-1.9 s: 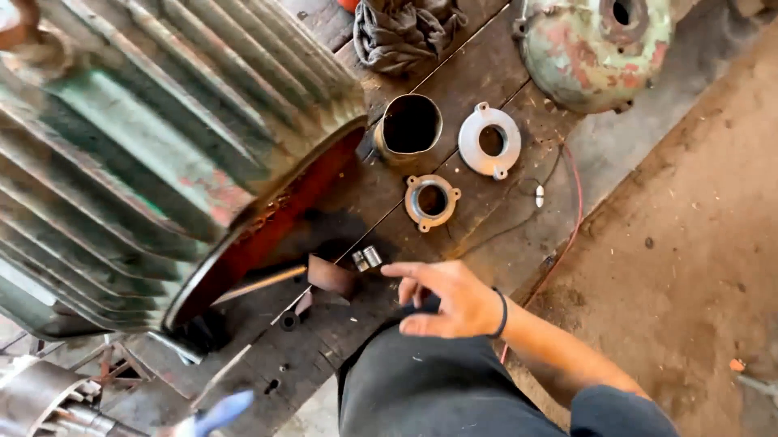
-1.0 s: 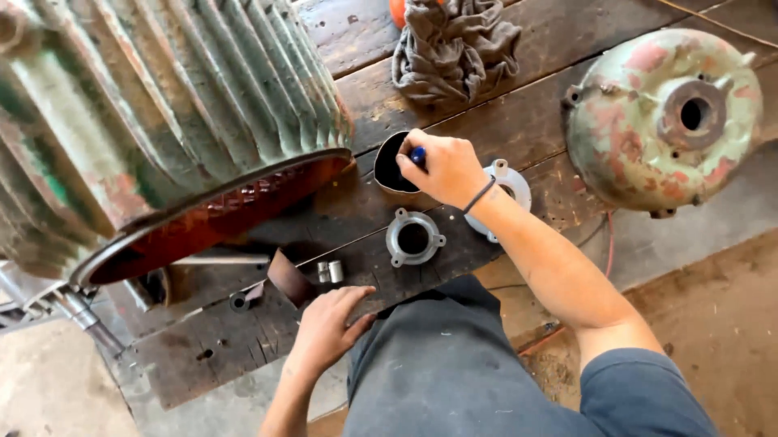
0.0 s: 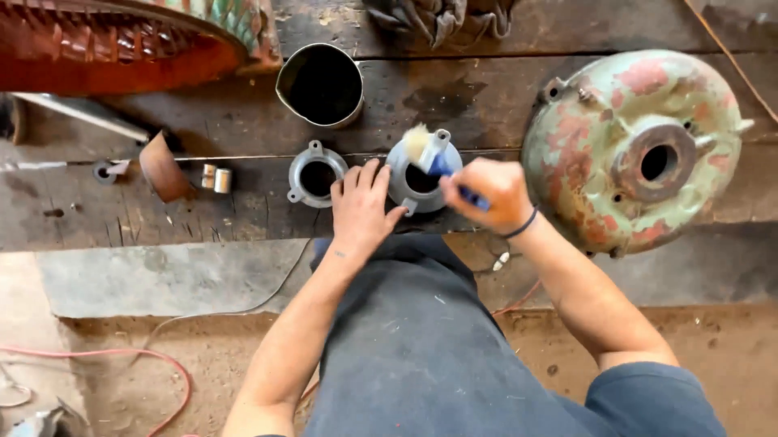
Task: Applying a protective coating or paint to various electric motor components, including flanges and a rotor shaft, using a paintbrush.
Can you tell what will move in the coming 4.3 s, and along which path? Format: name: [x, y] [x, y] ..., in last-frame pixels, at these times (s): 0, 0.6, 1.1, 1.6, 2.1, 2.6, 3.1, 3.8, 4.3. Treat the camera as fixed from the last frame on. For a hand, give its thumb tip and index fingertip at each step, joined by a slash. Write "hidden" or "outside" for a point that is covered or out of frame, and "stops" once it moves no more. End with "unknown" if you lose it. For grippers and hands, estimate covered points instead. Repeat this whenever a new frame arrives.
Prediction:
blue-handled paintbrush: [442, 170] [423, 192] [467, 167] [474, 214] [474, 186] [466, 240] [447, 228] [496, 213] [537, 225]
larger silver bearing cap flange: [423, 174] [423, 174] [423, 174] [423, 174] [423, 174] [423, 174] [423, 174] [422, 170] [438, 187]
left hand: [400, 209]/[385, 168] [399, 204]/[392, 160] [399, 189]/[404, 159] [402, 187]/[405, 159] [399, 188]/[405, 160] [389, 178]/[402, 159] [381, 179]/[400, 161] [403, 228]/[415, 187] [429, 228]/[431, 198]
right hand: [445, 181]/[455, 185] [434, 203]/[444, 211] [480, 168]/[489, 183] [477, 224]/[484, 230] [475, 213]/[482, 219] [465, 259]/[471, 260] [449, 250]/[454, 249] [502, 231]/[513, 237] [565, 239]/[573, 249]

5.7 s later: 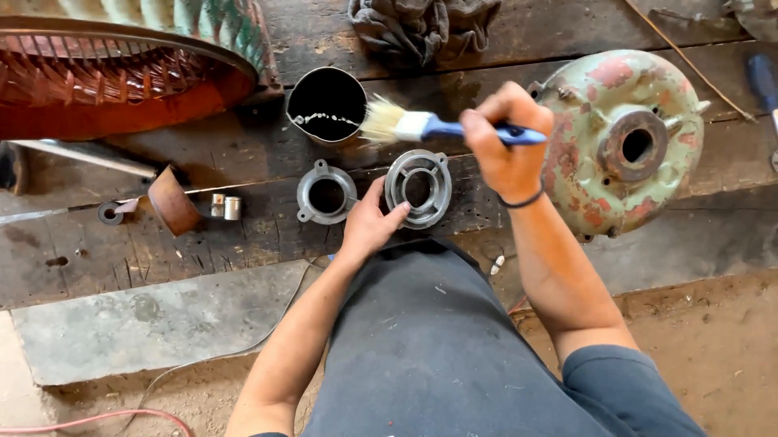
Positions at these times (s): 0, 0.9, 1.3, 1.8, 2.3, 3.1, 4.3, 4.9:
blue-handled paintbrush: [447, 127] [492, 189] [499, 195] [501, 194] [498, 201] [456, 226] [445, 227] [456, 222]
larger silver bearing cap flange: [418, 188] [424, 180] [429, 184] [431, 188] [426, 193] [426, 170] stops
left hand: [406, 208]/[393, 177] [397, 197]/[402, 156] [403, 198]/[415, 157] [407, 201]/[422, 162] [398, 196]/[406, 163] [397, 175]/[414, 139] [404, 149]/[412, 139] [398, 152]/[401, 139]
right hand: [462, 112]/[476, 128] [500, 199]/[506, 215] [512, 193]/[520, 208] [510, 195]/[519, 214] [508, 209]/[518, 223] [467, 241]/[468, 239] [453, 233]/[460, 240] [457, 227]/[467, 239]

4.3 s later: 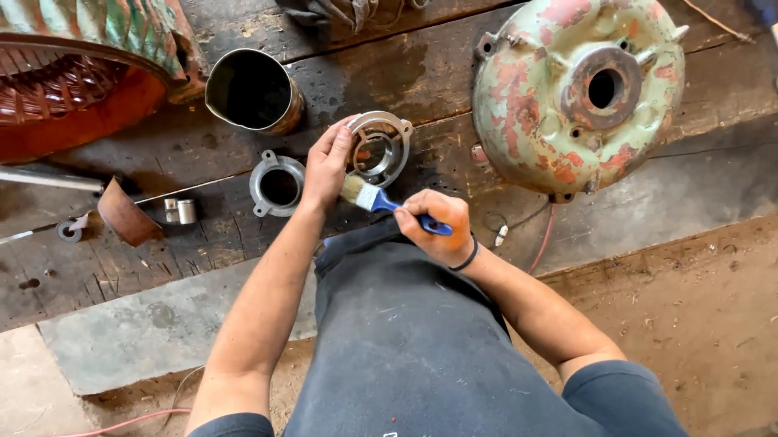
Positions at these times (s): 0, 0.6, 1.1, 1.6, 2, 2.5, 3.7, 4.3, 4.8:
blue-handled paintbrush: [390, 205] [403, 199] [378, 201] [386, 168] [378, 197] [382, 198] [426, 148] [249, 102] [290, 79]
larger silver bearing cap flange: [374, 149] [376, 148] [372, 144] [375, 149] [372, 150] [366, 147] [369, 150] [358, 176] [368, 173]
left hand: [345, 127]/[355, 115] [343, 131]/[347, 117] [321, 117]/[353, 108] [341, 121]/[356, 115] [342, 121]/[355, 113] [334, 129]/[341, 117] [352, 138]/[355, 118] [354, 188]/[342, 170] [352, 175]/[353, 151]
right hand: [399, 212]/[408, 217] [403, 204]/[417, 216] [385, 203]/[395, 207] [389, 188]/[402, 193] [386, 209]/[397, 209] [393, 200]/[403, 204] [439, 141]/[453, 156] [239, 95]/[265, 89] [295, 62]/[317, 79]

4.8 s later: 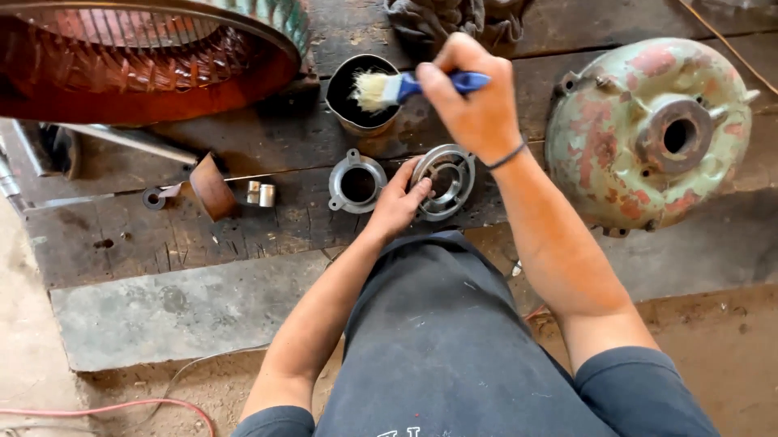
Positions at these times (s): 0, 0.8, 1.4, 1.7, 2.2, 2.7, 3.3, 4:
blue-handled paintbrush: [417, 85] [518, 175] [484, 205] [530, 174] [537, 173] [539, 210] [570, 210] [565, 206]
larger silver bearing cap flange: [442, 182] [475, 157] [473, 154] [478, 157] [475, 154] [476, 172] [504, 167] [446, 167]
left hand: [428, 182]/[430, 160] [449, 135]/[456, 124] [438, 135]/[447, 126] [449, 137]/[455, 125] [451, 137]/[458, 126] [471, 172]/[473, 141] [478, 180]/[492, 163] [410, 141]/[416, 141]
right hand: [425, 71]/[441, 88] [519, 200]/[521, 201] [495, 229]/[494, 225] [526, 194]/[528, 198] [547, 193]/[541, 198] [553, 220]/[555, 228] [587, 224]/[586, 230] [589, 217]/[587, 222]

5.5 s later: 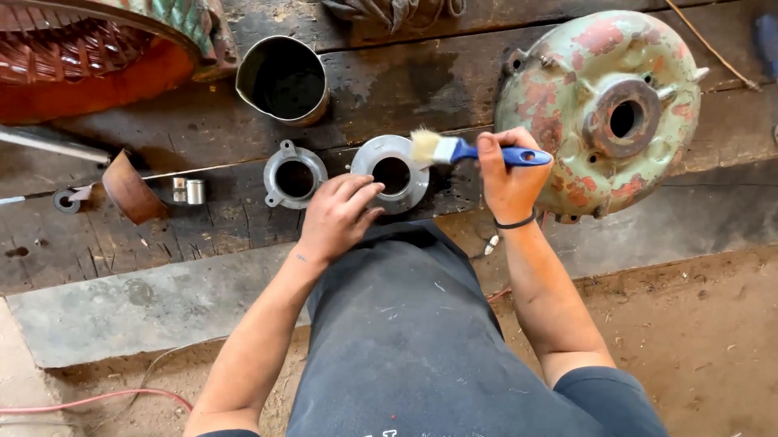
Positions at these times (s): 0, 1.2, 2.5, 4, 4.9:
blue-handled paintbrush: [474, 152] [291, 68] [403, 151] [300, 38] [300, 38]
larger silver bearing cap flange: [390, 175] [389, 179] [389, 179] [369, 148] [394, 168]
left hand: [383, 208]/[382, 184] [317, 223]/[320, 216] [353, 207]/[358, 142] [322, 155]/[356, 142] [393, 219]/[400, 186]
right hand: [478, 134]/[482, 146] [253, 62]/[275, 67] [389, 150]/[396, 163] [500, 241]/[498, 235] [514, 155]/[514, 153]

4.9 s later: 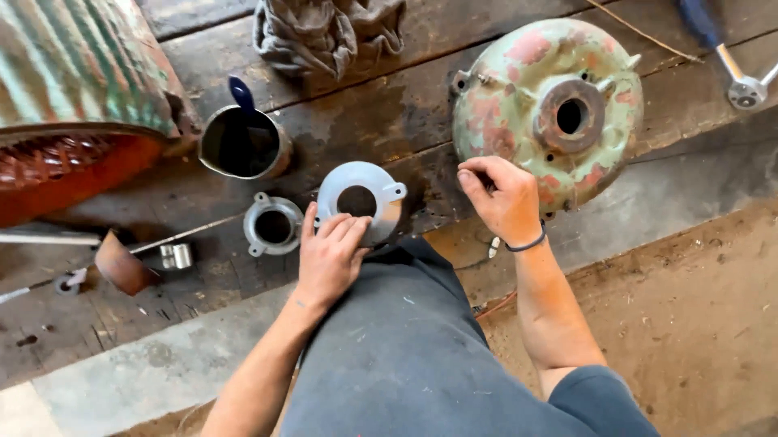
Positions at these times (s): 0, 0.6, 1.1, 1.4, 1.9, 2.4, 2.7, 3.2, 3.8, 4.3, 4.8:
green motor end cover with chipped paint: [547, 115] [547, 115] [547, 115] [547, 115] [544, 121] [591, 101] [713, 28] [558, 82] [525, 135] [519, 135] [518, 128]
left hand: [368, 251]/[366, 220] [375, 248]/[367, 218] [389, 234]/[381, 212] [384, 252]/[386, 206] [431, 294]/[440, 265] [581, 201]/[591, 156] [650, 176]/[661, 99] [590, 174]/[509, 115] [505, 235]/[509, 223] [475, 210]/[453, 205] [473, 208]/[460, 210]
right hand: [460, 176]/[460, 174] [528, 177]/[532, 158] [518, 184]/[529, 143] [516, 223]/[535, 191] [607, 214]/[577, 218] [677, 159]/[638, 158] outside [569, 149]/[567, 109] [556, 234]/[554, 213] [627, 172]/[638, 142] [617, 172]/[611, 182]

